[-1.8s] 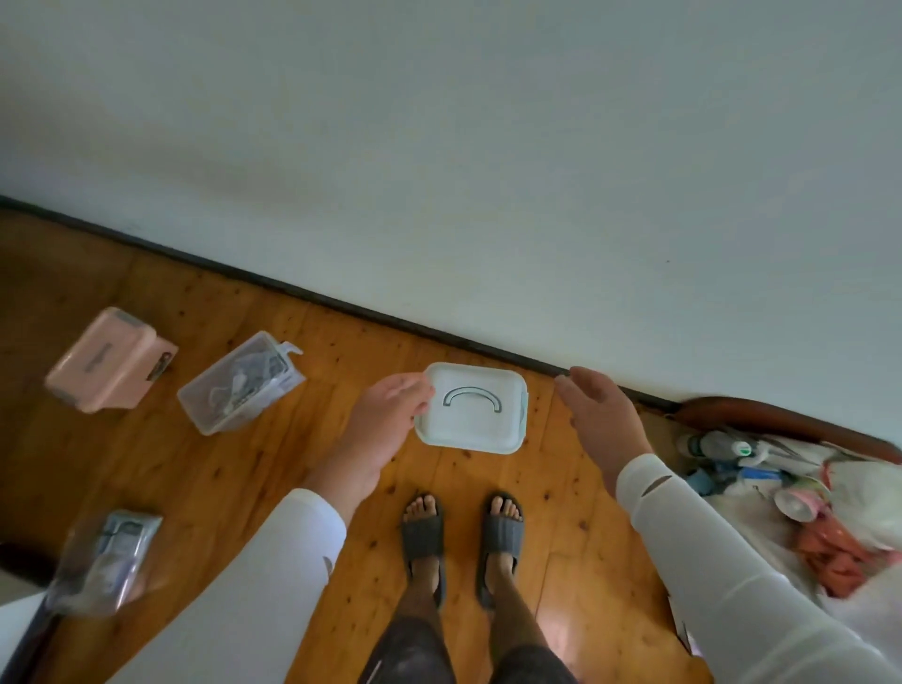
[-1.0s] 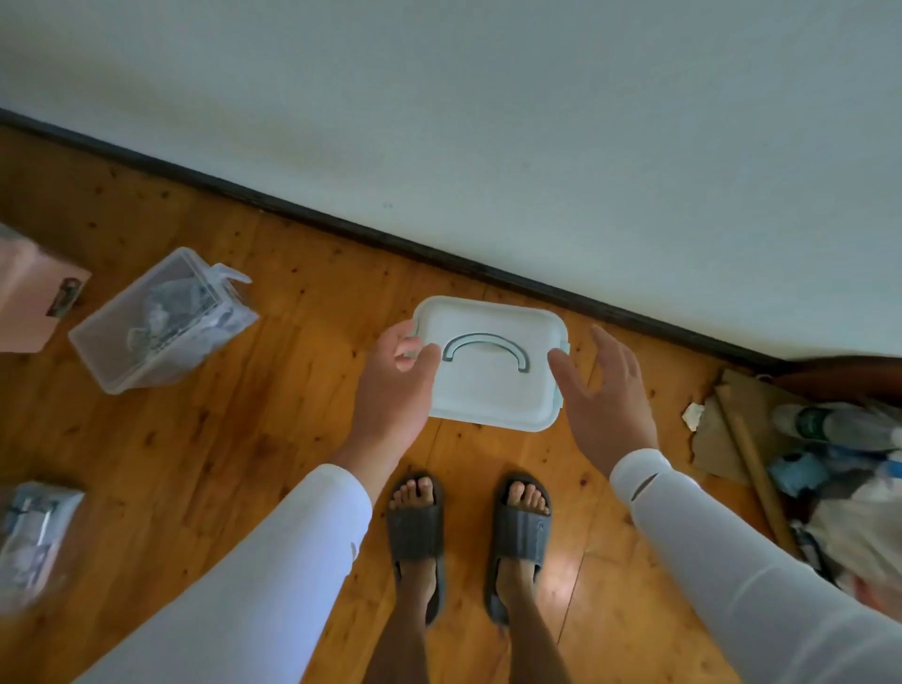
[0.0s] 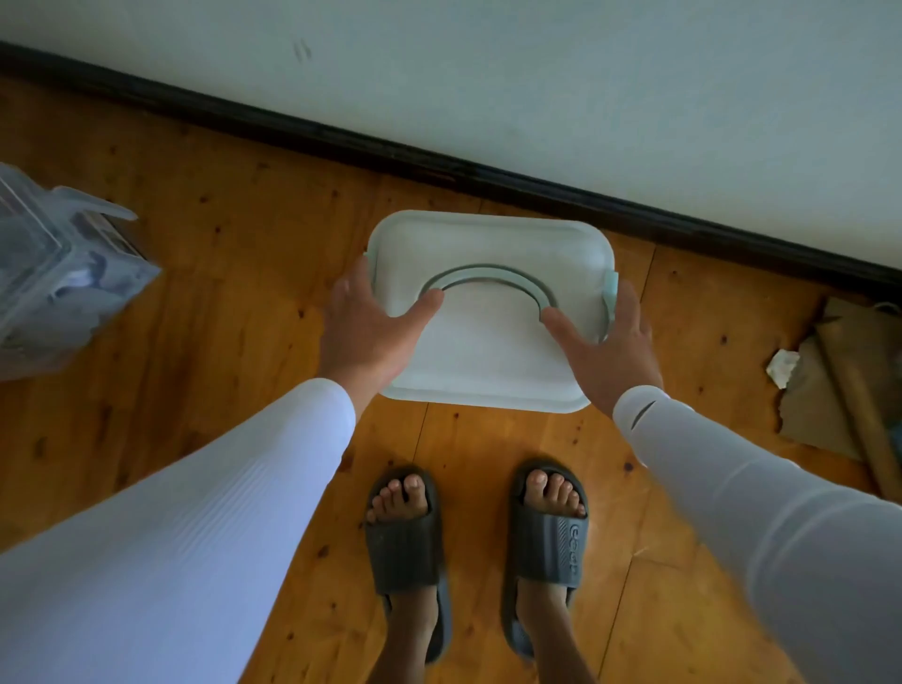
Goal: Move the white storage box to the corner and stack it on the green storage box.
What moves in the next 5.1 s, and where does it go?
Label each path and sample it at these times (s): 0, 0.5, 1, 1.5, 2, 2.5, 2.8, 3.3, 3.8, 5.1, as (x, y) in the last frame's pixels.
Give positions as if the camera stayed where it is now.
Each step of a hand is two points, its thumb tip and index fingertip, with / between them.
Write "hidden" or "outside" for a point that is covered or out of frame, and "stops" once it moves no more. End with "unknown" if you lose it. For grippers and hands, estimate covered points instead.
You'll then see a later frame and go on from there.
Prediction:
white storage box with green handle: (489, 310) (485, 304) (471, 321) (420, 307) hidden hidden hidden hidden hidden hidden
left hand: (440, 288)/(376, 253) (447, 304)/(366, 253) (425, 312)/(348, 271) (357, 296)/(273, 257) outside unknown
right hand: (546, 309)/(614, 277) (538, 311)/(612, 273) (542, 309)/(604, 272) (542, 268)/(614, 220) outside unknown

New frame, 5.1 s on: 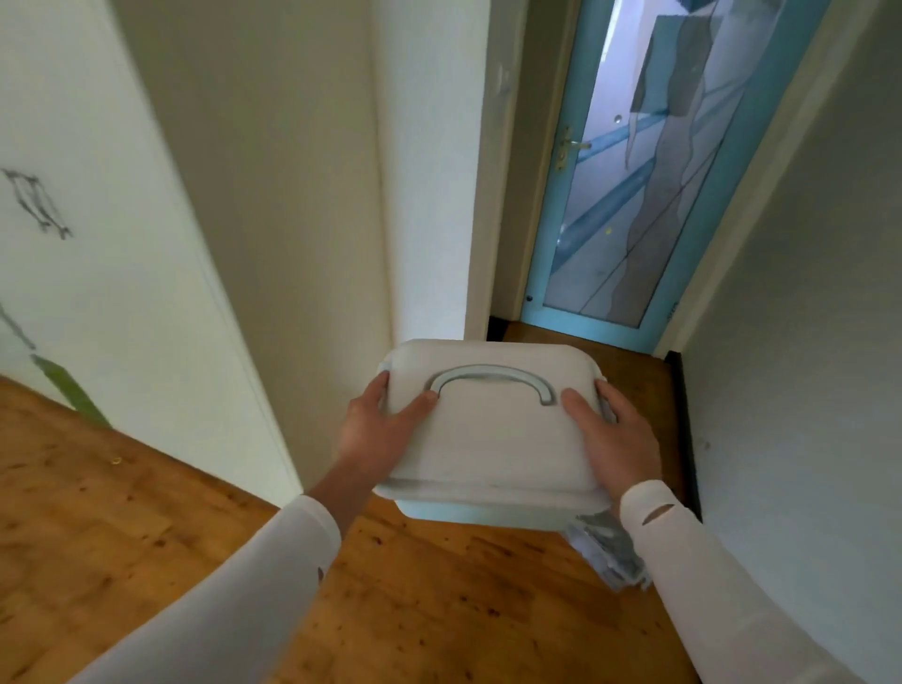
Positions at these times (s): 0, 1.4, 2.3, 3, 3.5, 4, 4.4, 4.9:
white storage box with green handle: (492, 430) outside outside outside outside outside outside outside
left hand: (430, 385)/(386, 366) outside outside outside outside outside outside outside
right hand: (571, 388)/(595, 375) outside/(24, 320) outside outside outside outside outside outside

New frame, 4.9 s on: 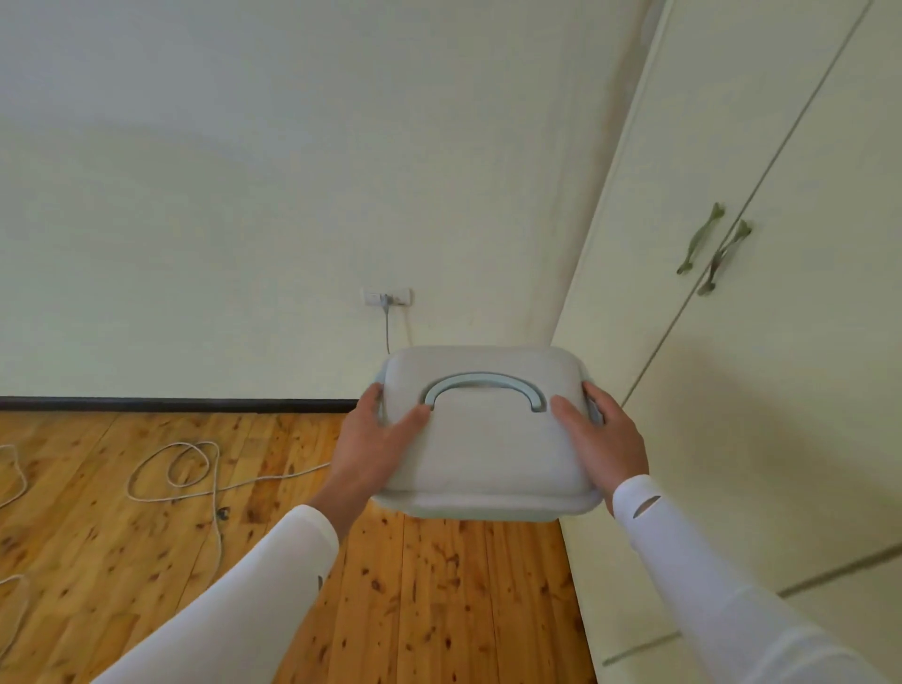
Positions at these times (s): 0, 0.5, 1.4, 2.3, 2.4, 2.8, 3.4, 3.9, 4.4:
white storage box with green handle: (483, 432) (493, 349) (493, 320) (487, 368) (486, 371) (484, 382) (485, 384) (486, 383) (484, 376)
left hand: (425, 400)/(378, 378) (456, 333)/(412, 325) (469, 313)/(444, 313) (468, 363)/(442, 361) (467, 366)/(442, 364) (467, 379)/(442, 378) (468, 380)/(446, 377) (468, 377)/(443, 374) (467, 368)/(460, 369)
right hand: (557, 396)/(579, 377) (543, 323)/(564, 312) (525, 305)/(540, 311) (513, 357)/(524, 361) (511, 359)/(523, 362) (507, 372)/(520, 372) (508, 376)/(520, 378) (509, 375)/(520, 379) (513, 366)/(518, 371)

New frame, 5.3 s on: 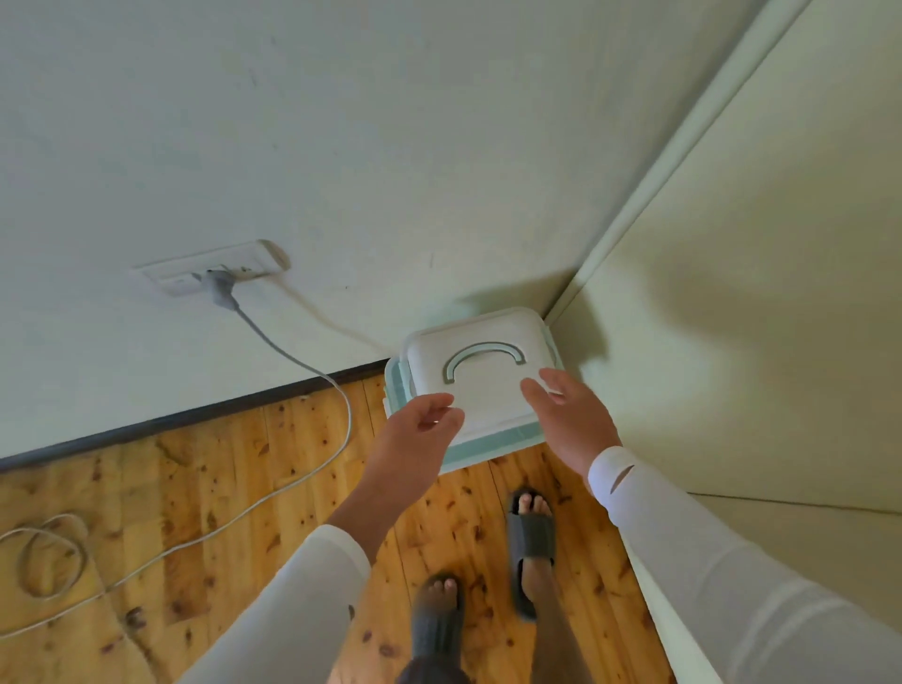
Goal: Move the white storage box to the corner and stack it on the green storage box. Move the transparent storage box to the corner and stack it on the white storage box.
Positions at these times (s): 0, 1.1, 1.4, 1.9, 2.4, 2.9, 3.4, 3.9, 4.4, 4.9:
left hand: (455, 406)/(451, 390) outside unknown

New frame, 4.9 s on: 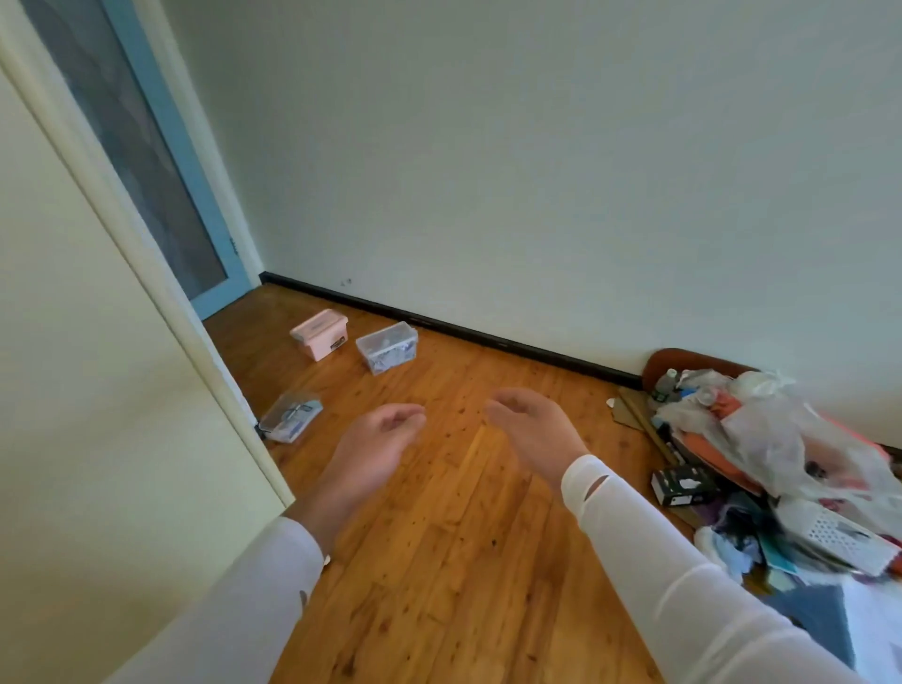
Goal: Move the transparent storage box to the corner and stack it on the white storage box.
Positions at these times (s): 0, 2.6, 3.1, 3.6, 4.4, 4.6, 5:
right hand: (488, 396)/(492, 383) (268, 232)/(267, 238) unknown

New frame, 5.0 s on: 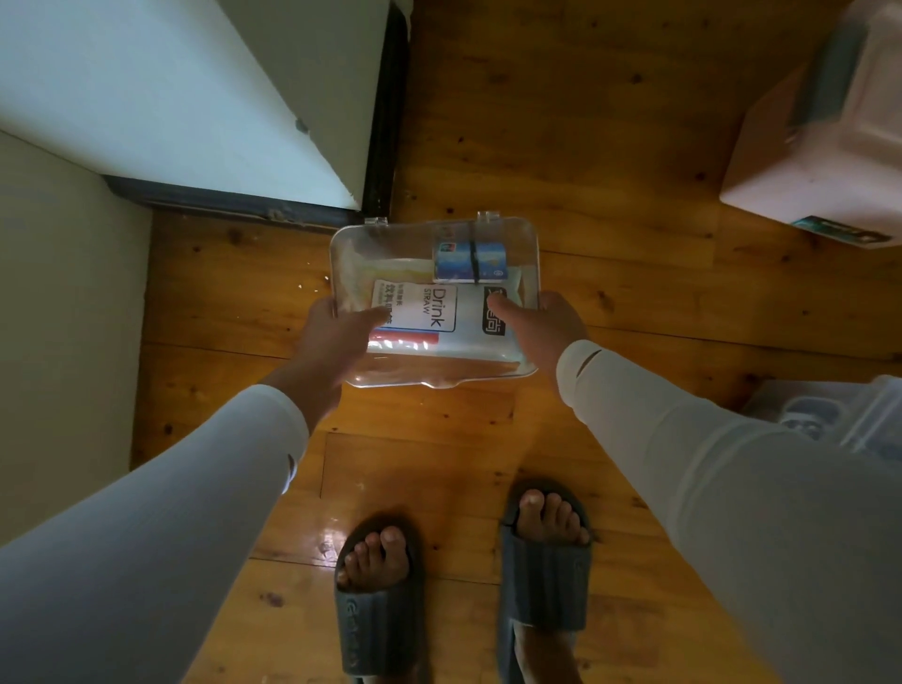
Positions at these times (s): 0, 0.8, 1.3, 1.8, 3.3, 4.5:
transparent box with drink straws: (435, 302) (448, 358) (432, 375) hidden hidden hidden
left hand: (384, 311)/(365, 300) (341, 375)/(319, 341) (6, 539)/(14, 351) unknown
right hand: (493, 291)/(517, 297) (546, 360)/(562, 349) (890, 440)/(801, 286) unknown

